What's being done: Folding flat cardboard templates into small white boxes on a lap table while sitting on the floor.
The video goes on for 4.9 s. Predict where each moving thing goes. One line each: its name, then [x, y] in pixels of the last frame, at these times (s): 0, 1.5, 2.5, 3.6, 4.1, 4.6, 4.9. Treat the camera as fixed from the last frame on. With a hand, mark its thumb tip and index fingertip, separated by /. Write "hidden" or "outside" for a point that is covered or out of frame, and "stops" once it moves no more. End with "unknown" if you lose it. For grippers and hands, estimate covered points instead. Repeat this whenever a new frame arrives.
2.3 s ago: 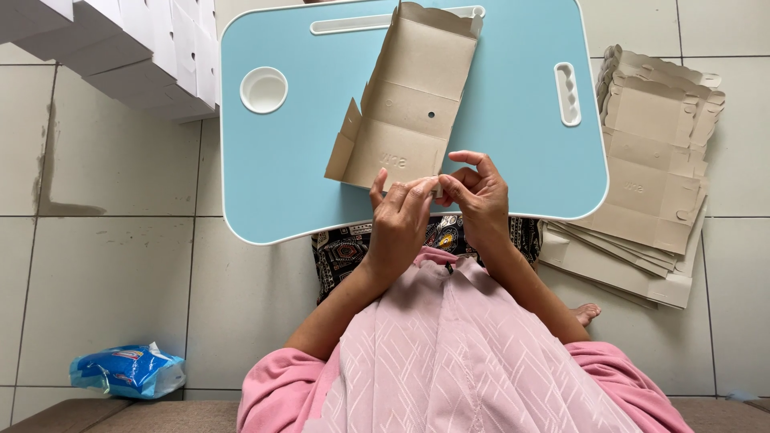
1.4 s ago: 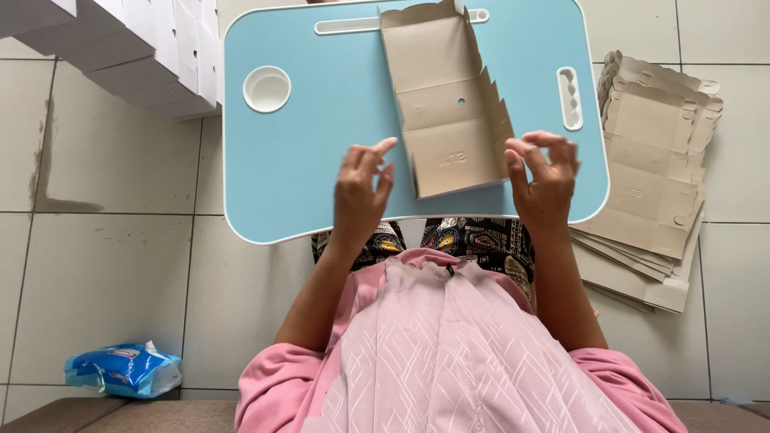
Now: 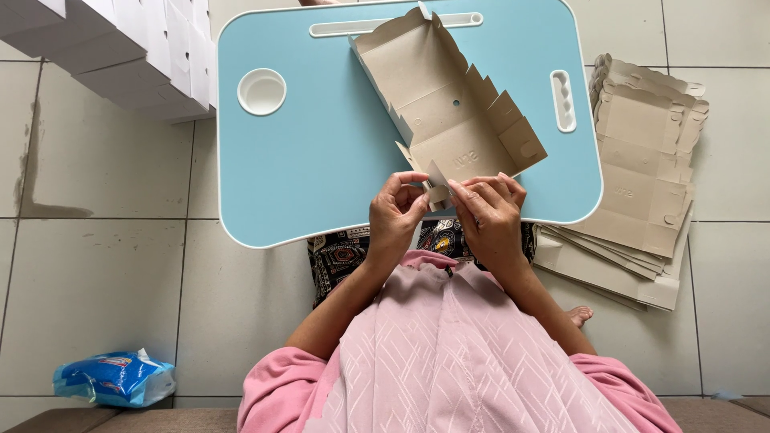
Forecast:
white cardboard box with brown interior: [451, 114] [424, 108] [416, 102] [452, 101] [471, 103] [472, 99] [477, 115]
left hand: [428, 198]/[427, 177] [469, 83]/[474, 70] [467, 119]/[477, 99] [393, 126]/[390, 118] [402, 146]/[394, 130] [398, 140]/[398, 136] [401, 141]/[401, 136]
right hand: [450, 195]/[447, 180] [479, 127]/[482, 135] [487, 114]/[478, 122] [503, 103]/[504, 97] [406, 125]/[409, 123] [422, 129]/[413, 124] [418, 130]/[419, 141]

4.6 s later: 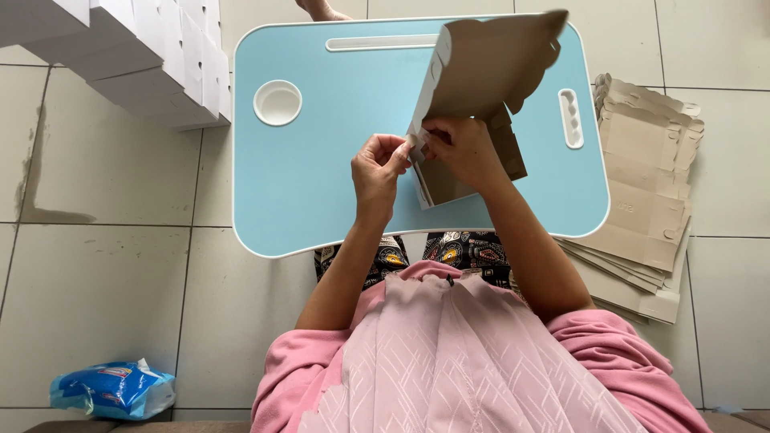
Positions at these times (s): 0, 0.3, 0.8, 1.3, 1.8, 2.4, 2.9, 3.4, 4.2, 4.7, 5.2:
white cardboard box with brown interior: [479, 111] [484, 126] [477, 138] [478, 138] [480, 142] [479, 139] [457, 140] [432, 153] [405, 150] [406, 152] [397, 154]
left hand: [407, 150]/[407, 146] [410, 151]/[410, 147] [409, 148]/[400, 147] [408, 147]/[399, 146] [408, 149]/[399, 146] [399, 142]/[394, 141] [407, 157]/[384, 100] [497, 156]/[491, 134] [471, 142]/[467, 135] [466, 157]/[466, 155] [458, 159]/[459, 157]
right hand: [430, 139]/[421, 135] [426, 140]/[427, 151] [416, 145]/[436, 159] [419, 145]/[437, 168] [425, 150]/[431, 170] [423, 148]/[426, 163] [506, 170]/[499, 160] [484, 143]/[497, 115] [486, 140]/[476, 145] [471, 150]/[477, 149] [476, 153]/[476, 149]

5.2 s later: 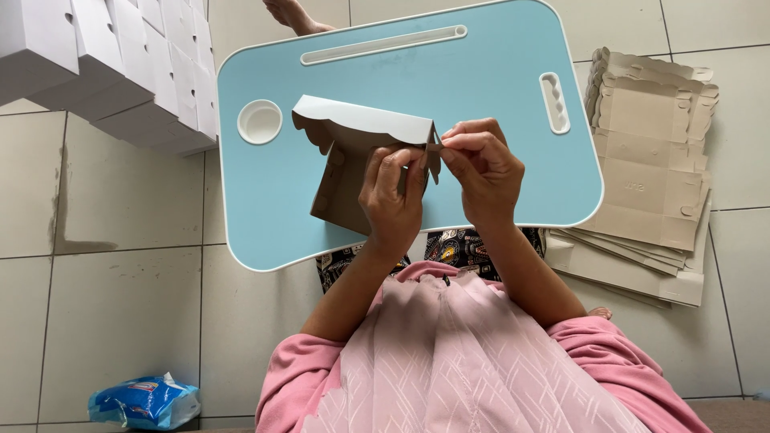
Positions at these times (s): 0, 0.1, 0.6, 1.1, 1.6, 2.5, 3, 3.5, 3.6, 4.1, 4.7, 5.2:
white cardboard box with brown interior: [363, 159] [367, 156] [370, 158] [363, 159] [410, 147] [459, 165] [459, 163] [462, 157] [462, 157] [477, 151] [443, 152] [436, 153]
left hand: [422, 158]/[423, 156] [424, 157]/[424, 154] [427, 161]/[429, 160] [426, 162]/[425, 154] [372, 143]/[341, 120] [423, 158]/[415, 158] [426, 160]/[423, 155] [428, 163]/[428, 160] [428, 163]/[427, 160] [435, 167]/[432, 153] [379, 135]/[378, 135] [371, 144]/[375, 143]
right hand: [441, 150]/[441, 146] [438, 153]/[439, 148] [433, 157]/[437, 152] [430, 161]/[429, 151] [480, 125]/[489, 125] [443, 156]/[443, 151] [442, 162]/[438, 159] [445, 163]/[442, 164] [445, 164]/[443, 166] [434, 163]/[443, 141] [500, 143]/[545, 90] [486, 128]/[491, 143]

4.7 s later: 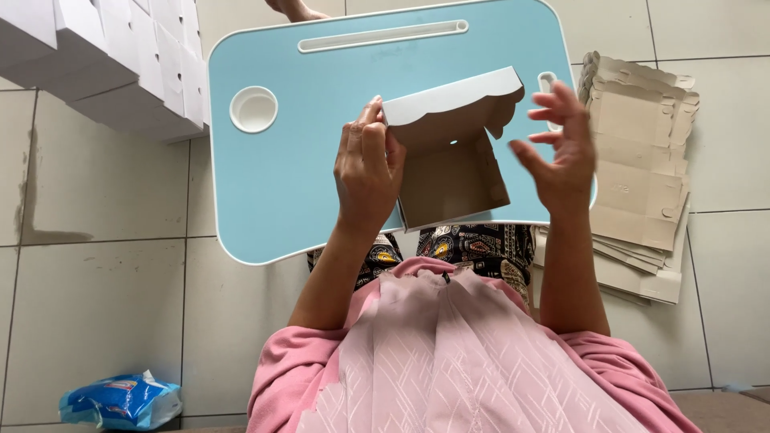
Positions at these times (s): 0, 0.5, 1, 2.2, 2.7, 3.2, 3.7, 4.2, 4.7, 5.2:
white cardboard box with brown interior: [451, 147] [440, 149] [437, 164] [440, 171] [438, 165] [441, 162] [426, 152] [342, 146] [243, 193] [28, 186]
left hand: [386, 127]/[385, 127] [375, 137]/[379, 136] [368, 151]/[377, 139] [387, 185]/[381, 154] [389, 209]/[387, 204] [394, 212]/[388, 185] [395, 174]/[378, 132] [327, 175]/[289, 152] [224, 223]/[187, 219] outside
right hand: [506, 140]/[553, 88] [490, 125]/[494, 140] [482, 136]/[471, 123] [468, 201]/[481, 158] [417, 210]/[425, 173] [418, 210]/[423, 176] [445, 169]/[452, 137] [369, 140]/[361, 115] [273, 178]/[255, 156] [257, 210]/[236, 188]

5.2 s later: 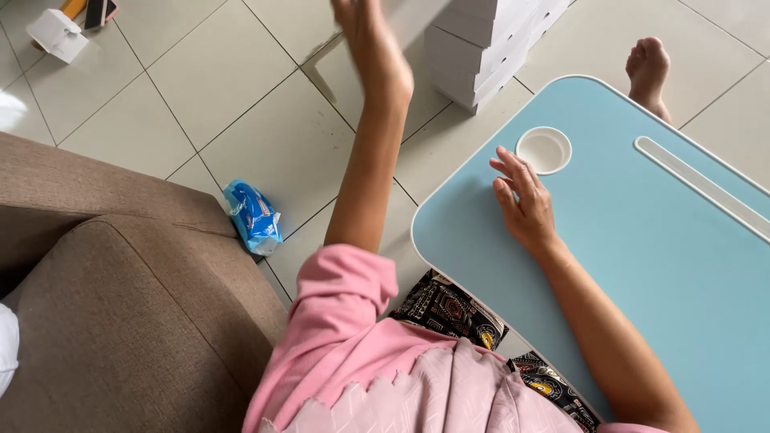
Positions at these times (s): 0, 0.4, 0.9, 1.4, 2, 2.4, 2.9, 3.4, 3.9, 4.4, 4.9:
white cardboard box with brown interior: [407, 22] outside outside hidden hidden hidden hidden hidden hidden hidden hidden
flat brown and white cardboard template: outside outside outside outside outside outside outside outside outside outside [763, 240]
left hand: outside outside outside [631, 172]/[659, 135] [760, 357]/outside outside outside [758, 360]/outside [730, 267]/[755, 242] [631, 253]/[680, 241] [626, 308]/[686, 296]
right hand: [493, 182]/[499, 151] [490, 179]/[489, 153] [493, 172]/[491, 156] [662, 227]/[665, 208] outside outside outside outside [730, 312]/[753, 306] [689, 323]/[716, 303] [596, 325]/[607, 302]

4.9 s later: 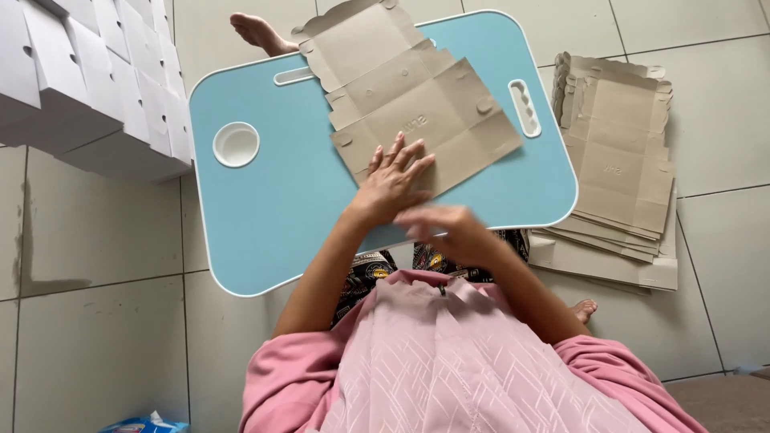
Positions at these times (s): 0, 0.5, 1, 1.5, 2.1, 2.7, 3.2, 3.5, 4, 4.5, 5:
flat brown and white cardboard template: [403, 102] [385, 138] [382, 146] [381, 143] [382, 146] [383, 170] [385, 183] [385, 181] [380, 177] [382, 180] [384, 164]
left hand: [426, 197]/[434, 157] [378, 262]/[392, 213] [355, 225]/[350, 194] [401, 254]/[393, 210] [383, 252]/[376, 210] [357, 264]/[362, 243] [334, 209]/[327, 185] [404, 235]/[395, 203] [405, 240]/[397, 200] [390, 239]/[395, 199] [370, 154]/[365, 120]
right hand: [413, 237]/[398, 220] [442, 246]/[439, 205] [456, 199]/[445, 192] [398, 238]/[395, 207] [403, 257]/[403, 209] [476, 225]/[467, 214] [454, 146]/[452, 122] [442, 156]/[433, 139] [375, 124]/[362, 104] [368, 146]/[377, 147] [373, 126]/[373, 126]

